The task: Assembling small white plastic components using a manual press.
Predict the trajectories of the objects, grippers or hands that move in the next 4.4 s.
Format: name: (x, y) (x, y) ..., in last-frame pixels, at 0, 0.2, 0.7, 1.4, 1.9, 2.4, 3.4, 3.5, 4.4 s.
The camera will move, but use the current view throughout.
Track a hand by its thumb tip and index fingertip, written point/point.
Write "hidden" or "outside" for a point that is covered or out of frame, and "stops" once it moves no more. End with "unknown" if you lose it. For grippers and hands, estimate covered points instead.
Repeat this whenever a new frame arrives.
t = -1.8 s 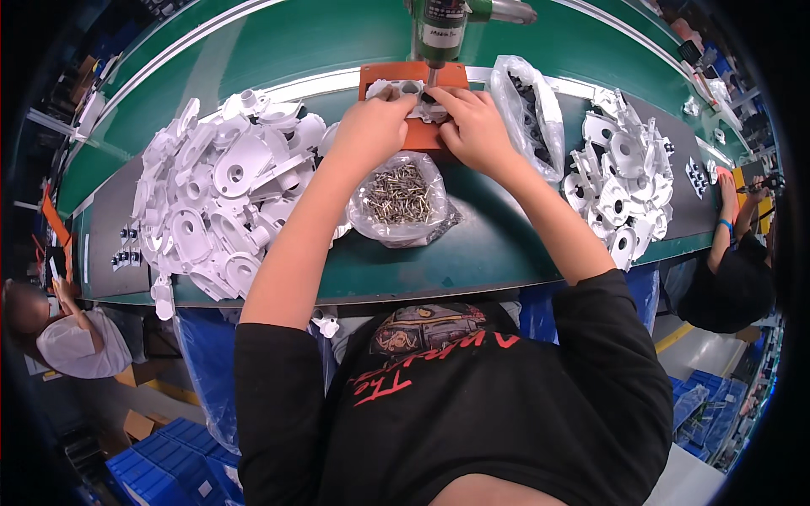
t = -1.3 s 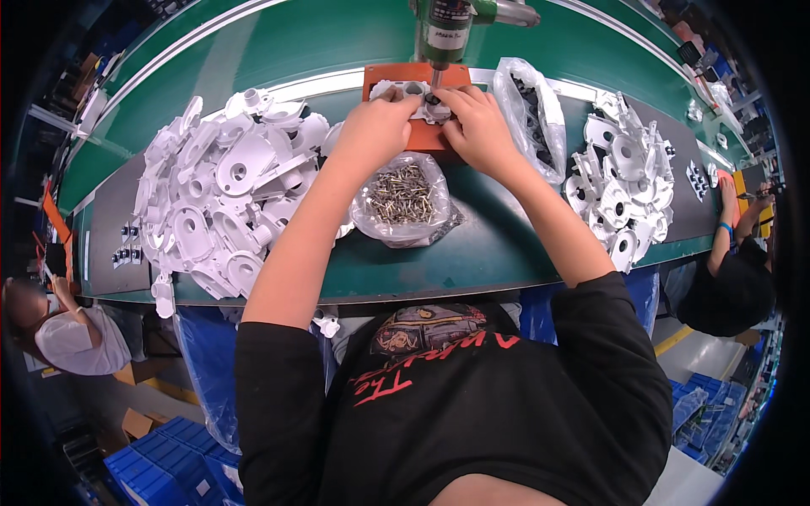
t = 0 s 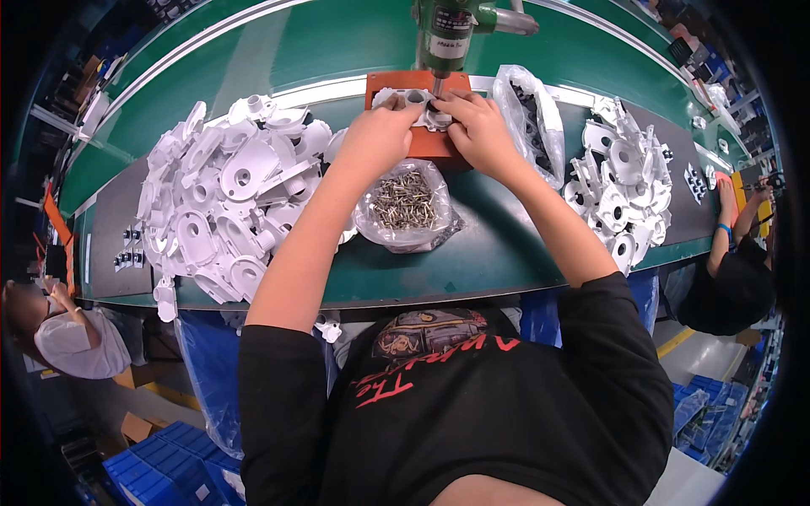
white plastic housing with tube socket: (414, 101) (412, 102) (418, 104) (415, 106) (411, 106) (420, 104) (344, 134) (332, 140) (341, 194)
white plastic cover plate with pegs: hidden hidden hidden hidden hidden hidden (339, 181) (336, 191) (350, 239)
metal press lever with red knob: hidden hidden outside (558, 100) (558, 93) outside outside outside hidden
left hand: (400, 132)/(411, 113) (399, 133)/(411, 116) (409, 131)/(421, 123) (403, 134)/(413, 126) (402, 127)/(409, 111) (424, 101)/(412, 72) (346, 130)/(377, 128) (315, 147)/(374, 142) (318, 218)/(381, 201)
right hand: (457, 122)/(438, 101) (458, 136)/(439, 114) outside (559, 279)/(584, 244) (561, 280)/(588, 235) outside (512, 205)/(503, 200) (505, 216)/(496, 212) (478, 234)/(471, 229)

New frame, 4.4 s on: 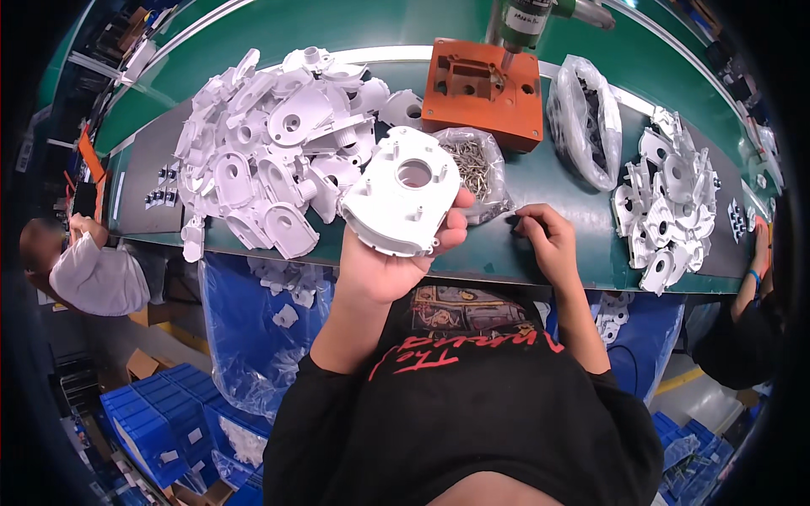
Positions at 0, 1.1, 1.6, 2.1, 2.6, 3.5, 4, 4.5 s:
white plastic housing with tube socket: (397, 149) (494, 257) (473, 284) (488, 281) (487, 284) (460, 253) (396, 261) (393, 260)
white plastic cover plate with pegs: (400, 197) (514, 265) (493, 288) (506, 287) (503, 285) (555, 248) (548, 229) (547, 222)
small black wheel: hidden (494, 247) hidden hidden hidden hidden (466, 233) (466, 233)
left hand: (369, 171)/(438, 163) (482, 241)/(477, 241) (460, 263)/(455, 275) (479, 265)/(473, 275) (502, 338)/(497, 237) (466, 296)/(479, 224) (372, 257)/(418, 223) (374, 236)/(386, 224)
right hand: (526, 219)/(519, 213) (476, 310)/(487, 218) (475, 332)/(477, 252) (498, 327)/(493, 258) (485, 322)/(484, 251) (558, 284)/(531, 216) (574, 225)/(536, 201) (563, 207)/(560, 194)

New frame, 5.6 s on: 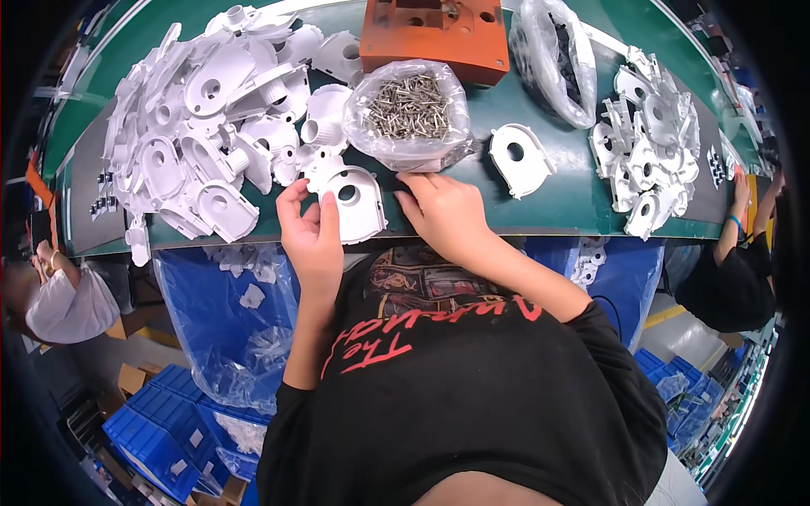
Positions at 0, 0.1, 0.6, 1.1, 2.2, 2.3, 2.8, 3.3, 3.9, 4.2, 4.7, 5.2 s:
white plastic housing with tube socket: (349, 200) (354, 196) (338, 189) (338, 189) (338, 189) (338, 189) (338, 189) (345, 194) (384, 166) (394, 157) (416, 192) (426, 176)
white plastic cover plate with pegs: (520, 159) (520, 159) (520, 159) (520, 159) (520, 159) (520, 159) (520, 159) (520, 159) (457, 148) (419, 162) (455, 191) (474, 183)
small black wheel: (411, 190) (410, 190) (447, 207) (441, 226) (434, 232) (426, 223) (458, 227) hidden hidden hidden hidden hidden
left hand: (328, 195)/(306, 177) (337, 193)/(313, 173) (379, 220)/(347, 176) (435, 245)/(443, 204) (428, 247)/(430, 212) (422, 244)/(423, 207) (445, 238)/(444, 195) (351, 211)/(304, 186) (388, 210)/(358, 180) (422, 233)/(377, 174) (425, 255)/(411, 208) (426, 241)/(428, 207)
right hand: (404, 196)/(400, 175) (413, 200)/(410, 178) (458, 212)/(449, 198) (451, 230)/(431, 202) (458, 183)/(445, 186) (487, 147)/(475, 138) (459, 211)/(435, 220) (556, 137)/(556, 138) (458, 183)/(486, 173) (415, 205)/(438, 173) (431, 258)/(406, 131) (430, 239)/(416, 132)

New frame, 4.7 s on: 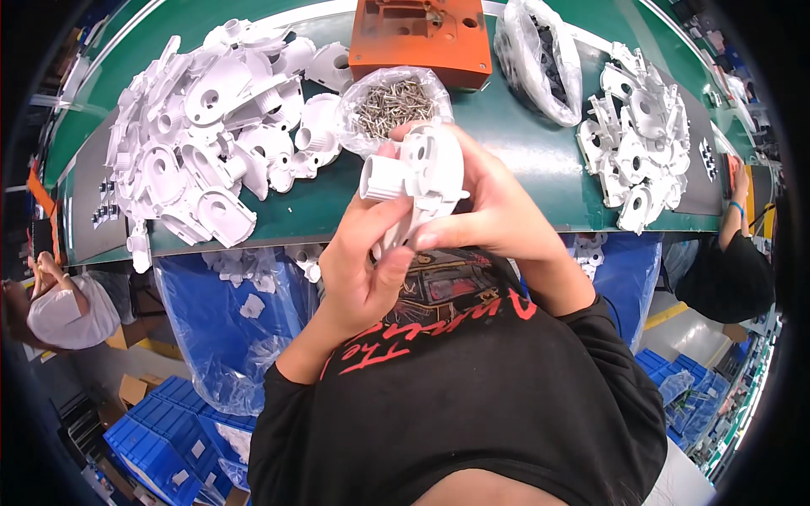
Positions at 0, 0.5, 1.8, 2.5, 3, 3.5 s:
white plastic housing with tube socket: (400, 183) (409, 170) (412, 8) stops
white plastic cover plate with pegs: (438, 183) (456, 176) (431, 30) stops
left hand: (413, 248)/(398, 202) (415, 235)/(415, 202) (399, 29)/(394, 21) (410, 35)/(410, 15) (409, 32)/(409, 21) (407, 34)/(415, 26)
right hand: (417, 247)/(393, 132) (416, 230)/(402, 132) (493, 29)/(485, 22) (453, 10)/(453, 7) (448, 11)/(449, 6) (442, 20)/(442, 11)

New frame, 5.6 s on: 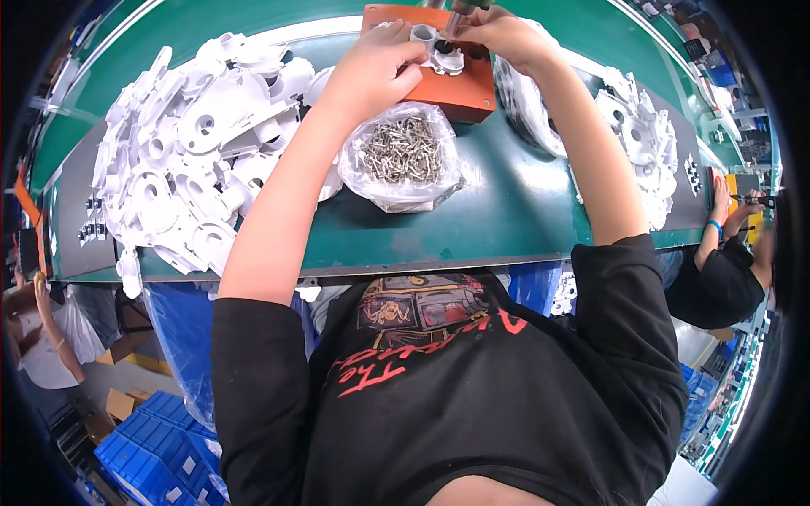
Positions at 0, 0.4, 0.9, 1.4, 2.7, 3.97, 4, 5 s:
white plastic housing with tube socket: (425, 40) (417, 35) (453, 32) (421, 27) outside stops
white plastic cover plate with pegs: (445, 66) (438, 61) (476, 62) (444, 53) outside stops
small black wheel: (444, 47) (431, 37) (464, 23) (464, 23) hidden hidden hidden hidden
metal press lever with red knob: hidden hidden outside (625, 24) hidden hidden hidden hidden
white plastic housing with tube socket: hidden hidden hidden hidden (266, 69) (283, 109) (286, 103) (460, 160)
white plastic cover plate with pegs: hidden hidden hidden hidden (613, 114) (485, 172) (484, 174) (467, 178)
left hand: (413, 64)/(413, 59) (409, 64)/(411, 53) (410, 70)/(416, 60) (410, 73)/(412, 62) (295, 119)/(287, 80) (261, 99)/(271, 77) (265, 91)/(279, 72) (441, 115)/(452, 134)

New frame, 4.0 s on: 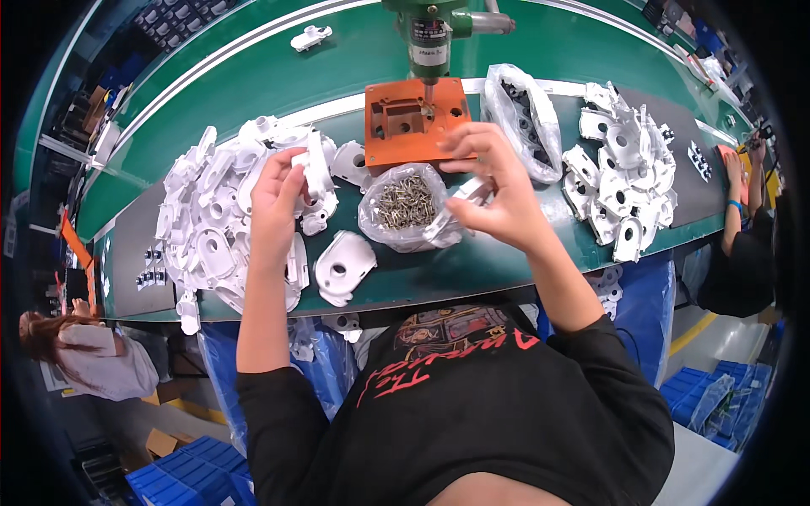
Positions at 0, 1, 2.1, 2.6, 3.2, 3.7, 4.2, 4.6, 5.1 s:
white plastic housing with tube socket: (315, 177) (432, 203) (411, 109) stops
white plastic cover plate with pegs: (458, 210) (442, 215) (428, 118) (428, 127) (428, 128) (422, 129) stops
small black wheel: hidden hidden (514, 95) (446, 93) (429, 109) stops
left hand: (299, 170)/(307, 154) (415, 173)/(433, 185) (405, 129)/(397, 124) stops
right hand: (456, 198)/(460, 153) (439, 176)/(433, 144) (523, 102)/(515, 92) (452, 96)/(450, 91) (432, 112)/(432, 107) (431, 119)/(427, 110) (429, 114)/(428, 106) (428, 112)/(431, 111) (432, 123)/(435, 113)

